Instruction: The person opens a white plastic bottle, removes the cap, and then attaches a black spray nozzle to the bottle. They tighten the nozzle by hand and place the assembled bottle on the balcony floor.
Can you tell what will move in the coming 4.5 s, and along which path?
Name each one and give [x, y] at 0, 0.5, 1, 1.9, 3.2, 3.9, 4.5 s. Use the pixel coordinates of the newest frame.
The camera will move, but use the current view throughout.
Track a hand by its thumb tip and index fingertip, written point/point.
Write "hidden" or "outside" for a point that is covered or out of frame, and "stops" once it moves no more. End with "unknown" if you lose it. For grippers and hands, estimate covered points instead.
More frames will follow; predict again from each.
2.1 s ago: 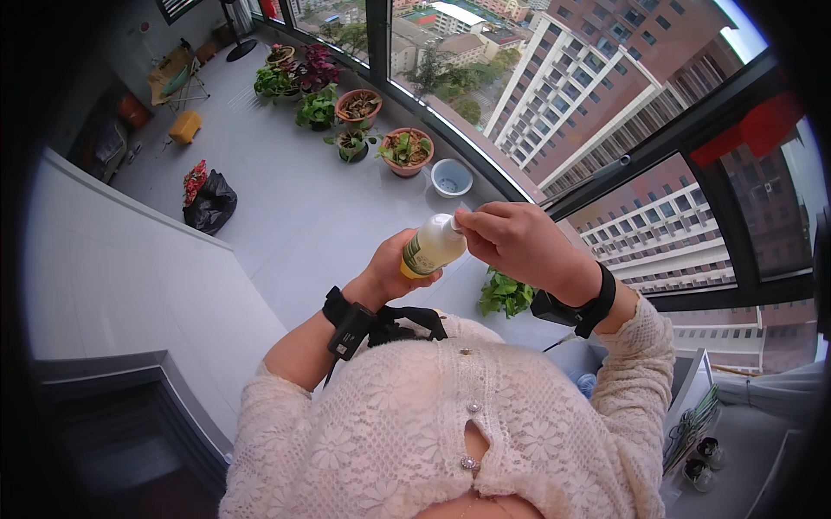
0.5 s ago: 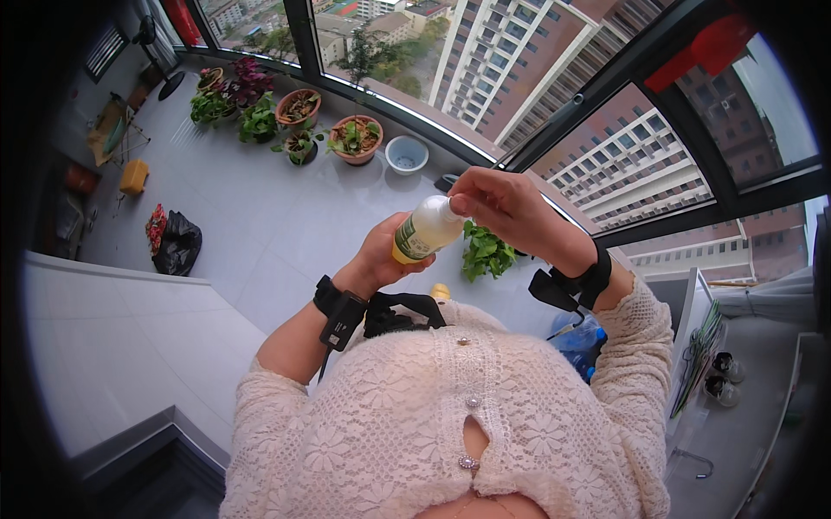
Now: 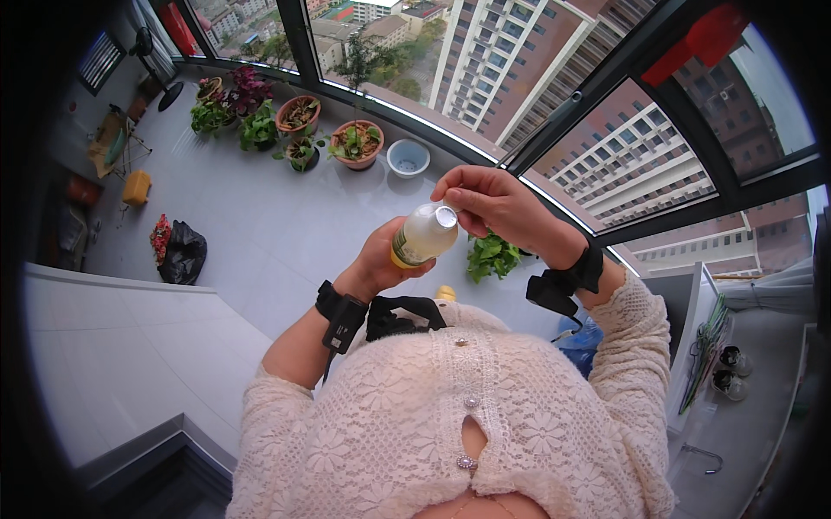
left hand: [408, 211]/[435, 226] [402, 204]/[432, 216] [401, 205]/[429, 213] [407, 209]/[433, 225] [391, 204]/[419, 211] [393, 214]/[422, 222] [388, 213]/[428, 226]
right hand: [450, 189]/[444, 206] [452, 207]/[447, 191] [457, 203]/[457, 188] [459, 227]/[459, 220] [442, 201]/[447, 196] [443, 215]/[432, 200] [447, 209]/[427, 192]

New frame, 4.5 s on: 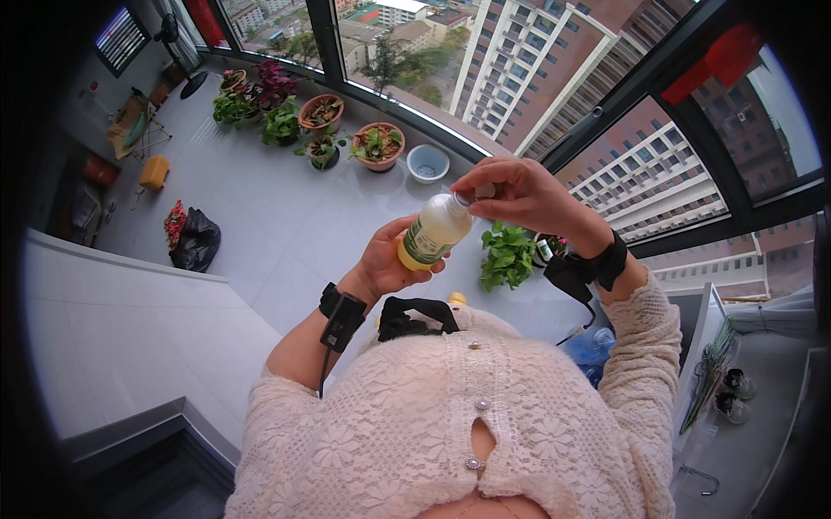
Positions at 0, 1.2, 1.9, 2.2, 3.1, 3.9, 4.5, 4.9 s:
white plastic bottle with green label: [434, 232] [435, 237] [434, 243] [432, 267] [536, 255] [528, 372] [513, 407] [515, 408]
small white bottle cap: [484, 191] [475, 199] hidden hidden hidden hidden [272, 481] [273, 482]
left hand: [411, 213]/[449, 228] [423, 218]/[457, 242] [423, 219]/[458, 238] [431, 243]/[457, 261] [531, 280]/[552, 244] [520, 371]/[547, 380] [504, 408]/[529, 417] [501, 410]/[525, 417]
right hand: [471, 211]/[453, 193] [466, 228]/[443, 201] [437, 284]/[419, 223] [427, 304]/[425, 252] [511, 277]/[539, 247] [360, 491]/[366, 492] [269, 487]/[271, 489] [274, 495]/[274, 496]

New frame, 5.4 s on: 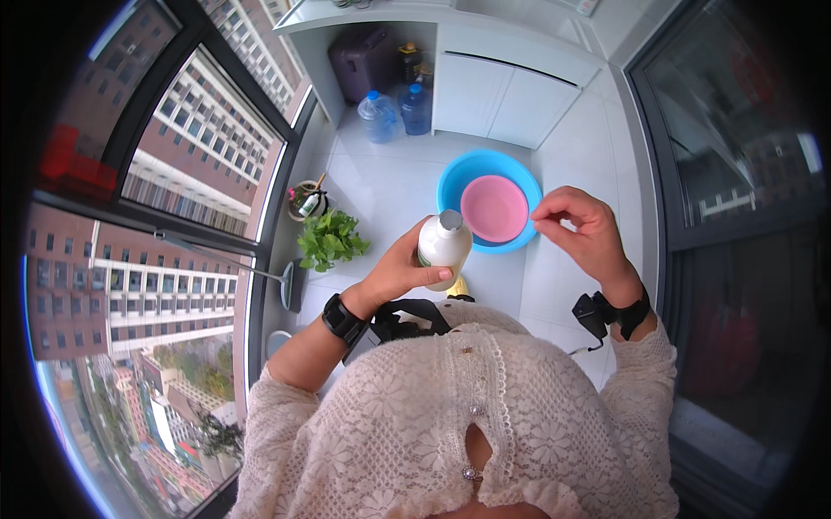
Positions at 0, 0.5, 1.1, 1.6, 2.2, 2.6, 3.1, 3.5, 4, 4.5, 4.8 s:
white plastic bottle with green label: [444, 249] [394, 277] [386, 288] [342, 274] [316, 271] [313, 265] [305, 261] [295, 265] [266, 237] [214, 181] [250, 151]
left hand: [452, 274]/[455, 231] [428, 292]/[426, 245] [426, 296]/[423, 248] [404, 258]/[395, 219] [395, 233]/[381, 205] [392, 228]/[376, 193] [376, 224]/[364, 187] [377, 223]/[361, 189] [318, 196]/[314, 167] [209, 172]/[228, 143] [261, 142]/[256, 122]
right hand: [539, 225]/[540, 217] [429, 245]/[415, 239] [429, 248]/[414, 244] [396, 213]/[394, 211] [382, 187]/[389, 187] [380, 177]/[383, 175] [367, 179]/[364, 176] [360, 181]/[361, 176] [332, 164]/[324, 158] [311, 257]/[294, 232] [309, 193]/[300, 132]

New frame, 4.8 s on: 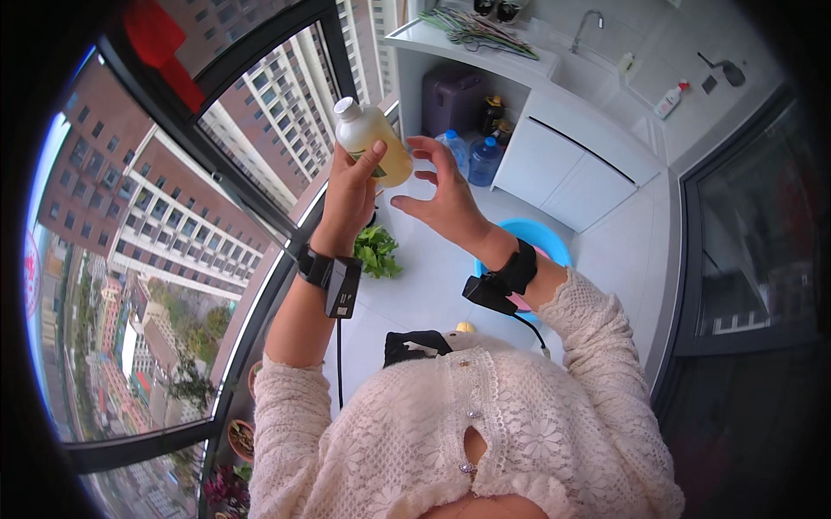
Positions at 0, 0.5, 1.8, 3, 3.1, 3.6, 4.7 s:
white plastic bottle with green label: [371, 143] [576, 213] hidden [666, 368] stops
left hand: [376, 140]/[371, 119] [522, 163]/[526, 149] [527, 137]/[533, 136] [403, 96]/[421, 96] [403, 97]/[421, 97] [402, 100]/[416, 102] [463, 121]/[473, 127]
right hand: [396, 201]/[410, 146] [538, 226]/[571, 199] [673, 338]/[678, 340] [415, 232]/[416, 213] [416, 229]/[418, 209] [418, 231]/[401, 219] [463, 245]/[458, 180]

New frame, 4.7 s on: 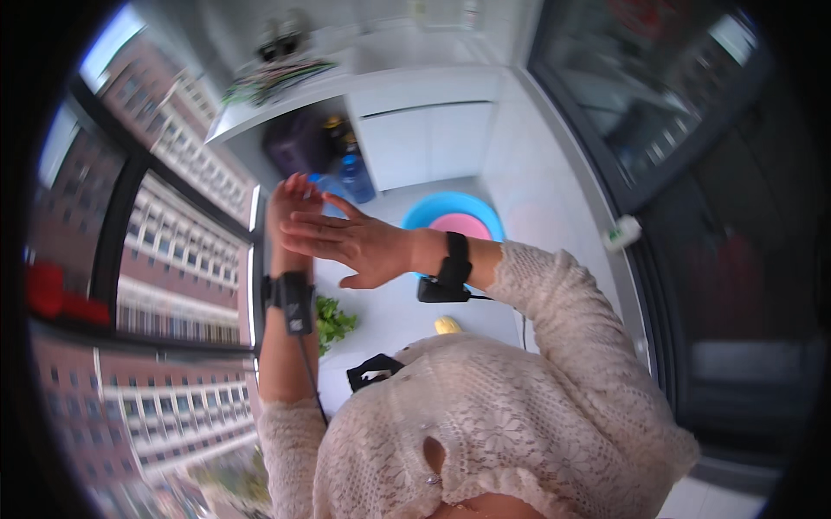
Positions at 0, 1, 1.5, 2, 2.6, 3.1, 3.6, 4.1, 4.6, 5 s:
white plastic bottle with green label: [622, 234] [620, 234] [511, 181] [345, 225] [305, 252] [306, 248] stops
left hand: [283, 180]/[292, 179] [385, 182]/[388, 181] [410, 211]/[405, 202] [328, 225]/[323, 211] [287, 253]/[285, 245] [288, 253]/[283, 246] [282, 254]/[276, 244] [283, 255]/[275, 251] [280, 248]/[279, 240] [280, 250]/[275, 242]
right hand: [342, 285]/[288, 244] [600, 231]/[624, 235] [491, 205]/[504, 173] [360, 253]/[348, 211] [332, 269]/[316, 232] stops

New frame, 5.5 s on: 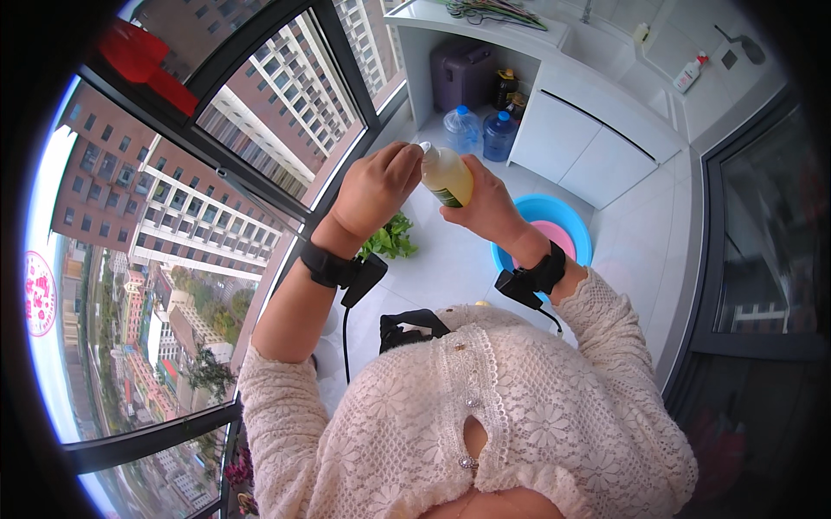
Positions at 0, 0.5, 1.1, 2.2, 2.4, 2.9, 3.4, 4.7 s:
white plastic bottle with green label: [445, 176] [446, 180] [448, 187] [424, 205] [423, 204] [418, 204] [422, 203] [424, 236]
left hand: [419, 165]/[421, 155] [417, 170]/[418, 158] [421, 177]/[421, 166] [445, 233]/[422, 179] [441, 231]/[417, 180] [432, 223]/[409, 179] [433, 221]/[412, 181] [435, 255]/[432, 216]
right hand: [443, 205]/[453, 166] [446, 209]/[454, 171] [446, 221]/[449, 174] [438, 199]/[437, 192] [440, 196]/[438, 194] [433, 196]/[433, 193] [437, 194]/[442, 199] [429, 228]/[433, 223]

